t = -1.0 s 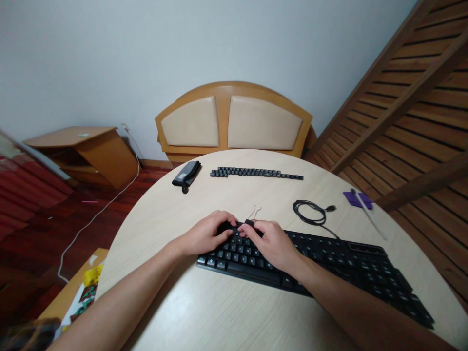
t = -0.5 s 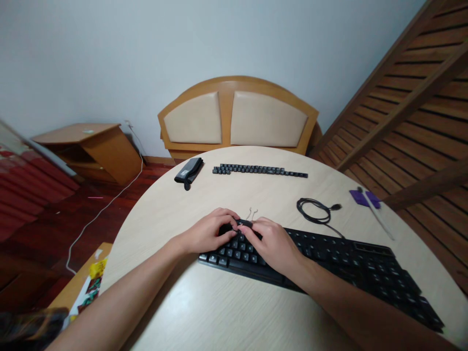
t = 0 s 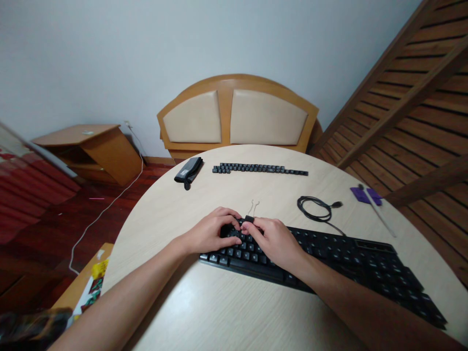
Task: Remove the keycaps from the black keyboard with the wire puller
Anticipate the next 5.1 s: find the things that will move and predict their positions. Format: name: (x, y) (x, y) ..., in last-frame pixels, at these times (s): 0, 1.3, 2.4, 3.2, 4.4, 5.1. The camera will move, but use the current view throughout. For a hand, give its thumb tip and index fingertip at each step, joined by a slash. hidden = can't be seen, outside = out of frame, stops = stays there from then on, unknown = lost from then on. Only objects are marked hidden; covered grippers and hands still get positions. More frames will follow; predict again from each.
wire keycap puller with black handle: (249, 219) (258, 212) (257, 213) (257, 215) (257, 212) (253, 214)
black keycap: hidden (245, 231) (235, 172) stops
left hand: (241, 243)/(242, 233) (244, 236)/(250, 232) (233, 176)/(234, 173) (231, 174)/(233, 171) (235, 187)/(239, 184) (242, 231)/(250, 225)
right hand: (245, 223)/(244, 233) (250, 215)/(249, 230) (250, 214)/(249, 232) (250, 216)/(248, 234) (250, 214)/(245, 224) (248, 218)/(245, 229)

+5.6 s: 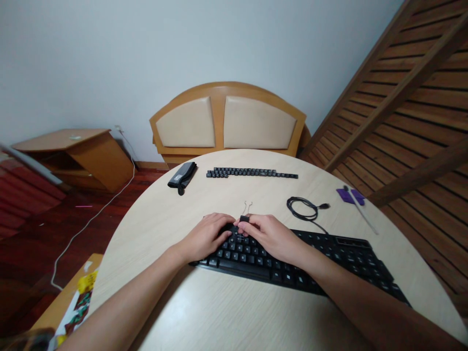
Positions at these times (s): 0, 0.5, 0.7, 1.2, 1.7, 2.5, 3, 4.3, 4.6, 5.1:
left hand: (231, 233)/(239, 225) (231, 233)/(239, 224) (232, 232)/(239, 225) (230, 233)/(238, 224) (232, 236)/(235, 230) (236, 238)/(239, 228) (236, 237)/(241, 232) (237, 241)/(244, 237) stops
right hand: (239, 223)/(239, 235) (238, 225)/(236, 237) (235, 231)/(239, 245) (239, 225)/(238, 235) (243, 218)/(239, 230) stops

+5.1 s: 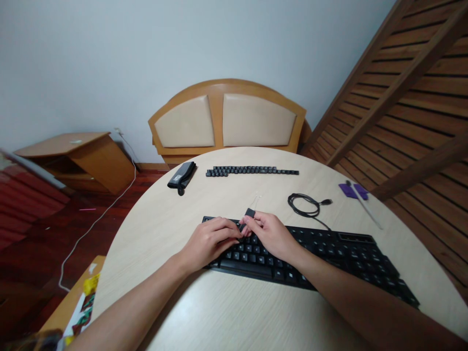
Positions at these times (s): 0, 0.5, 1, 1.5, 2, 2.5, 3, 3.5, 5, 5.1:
black keycap: hidden hidden hidden (239, 230) (230, 178) (231, 173) stops
left hand: (237, 241)/(243, 239) (237, 242)/(242, 241) (238, 244)/(242, 244) (234, 233)/(239, 229) (229, 180)/(230, 177) (230, 176)/(232, 173) (229, 177)/(232, 173) (228, 176)/(231, 171) (234, 221)/(240, 222) (235, 221)/(240, 223)
right hand: (241, 217)/(239, 226) (241, 217)/(238, 226) (240, 220)/(240, 231) (241, 221)/(238, 231) (240, 222)/(239, 233) (240, 222)/(239, 234) (240, 222)/(239, 232) (240, 221)/(239, 234) (244, 217)/(247, 232) (244, 216)/(247, 232)

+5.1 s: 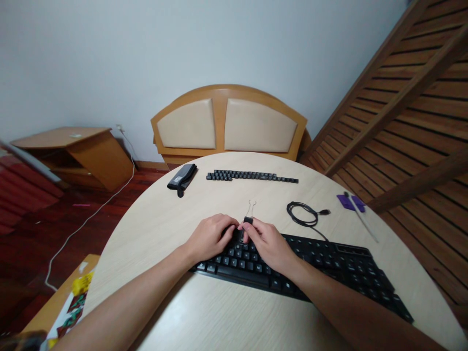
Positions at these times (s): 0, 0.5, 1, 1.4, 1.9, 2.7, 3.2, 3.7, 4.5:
wire keycap puller with black handle: (248, 221) (244, 226) (245, 233) (244, 237) (236, 225) (232, 220) stops
black keycap: hidden hidden hidden hidden (242, 241) (239, 242) (240, 238) (243, 186) (234, 178)
left hand: (234, 227)/(239, 229) (239, 231)/(244, 231) (243, 236)/(244, 239) (246, 241)/(244, 244) (240, 228)/(236, 234) (239, 224)/(233, 229) (237, 226)/(232, 232) stops
right hand: (244, 223)/(246, 238) (240, 231)/(243, 243) (247, 251)/(244, 246) (247, 250)/(247, 248) (246, 248)/(246, 245) (243, 251)/(238, 244) (243, 243)/(240, 236) (246, 189)/(242, 187) (238, 180)/(234, 176)

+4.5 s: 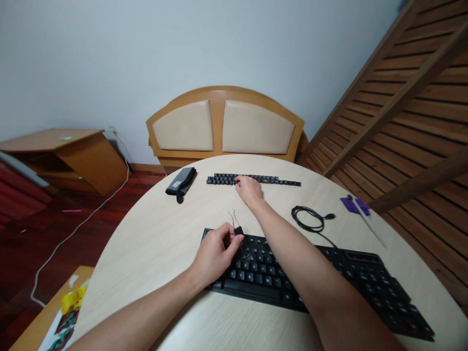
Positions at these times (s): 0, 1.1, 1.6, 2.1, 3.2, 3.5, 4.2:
wire keycap puller with black handle: (238, 231) (239, 230) (239, 232) (243, 239) (246, 242) (247, 244) (251, 250)
left hand: (241, 235)/(237, 242) (242, 234)/(236, 241) (244, 235)/(238, 242) (248, 244)/(245, 246) (250, 247)/(248, 252) (251, 249)/(247, 254) (256, 255)/(254, 261)
right hand: (239, 184)/(235, 180) (246, 206)/(240, 192) (266, 280)/(257, 253) (263, 273)/(256, 255) stops

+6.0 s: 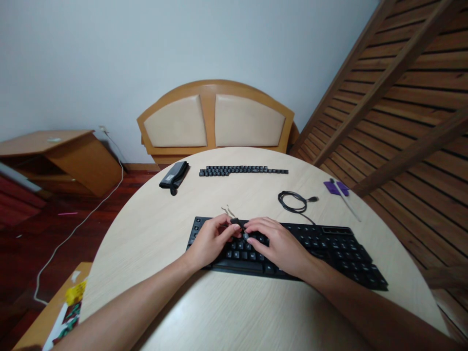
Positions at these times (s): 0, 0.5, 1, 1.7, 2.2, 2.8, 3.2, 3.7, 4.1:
black keycap: (246, 236) (245, 240) (246, 235) (248, 229) (249, 229) (241, 177) (234, 174) stops
right hand: (250, 239)/(245, 236) (249, 245)/(246, 239) (246, 245)/(243, 242) (251, 231)/(248, 227) (250, 232)/(244, 227) (241, 178)/(239, 176) (235, 176)/(233, 174) stops

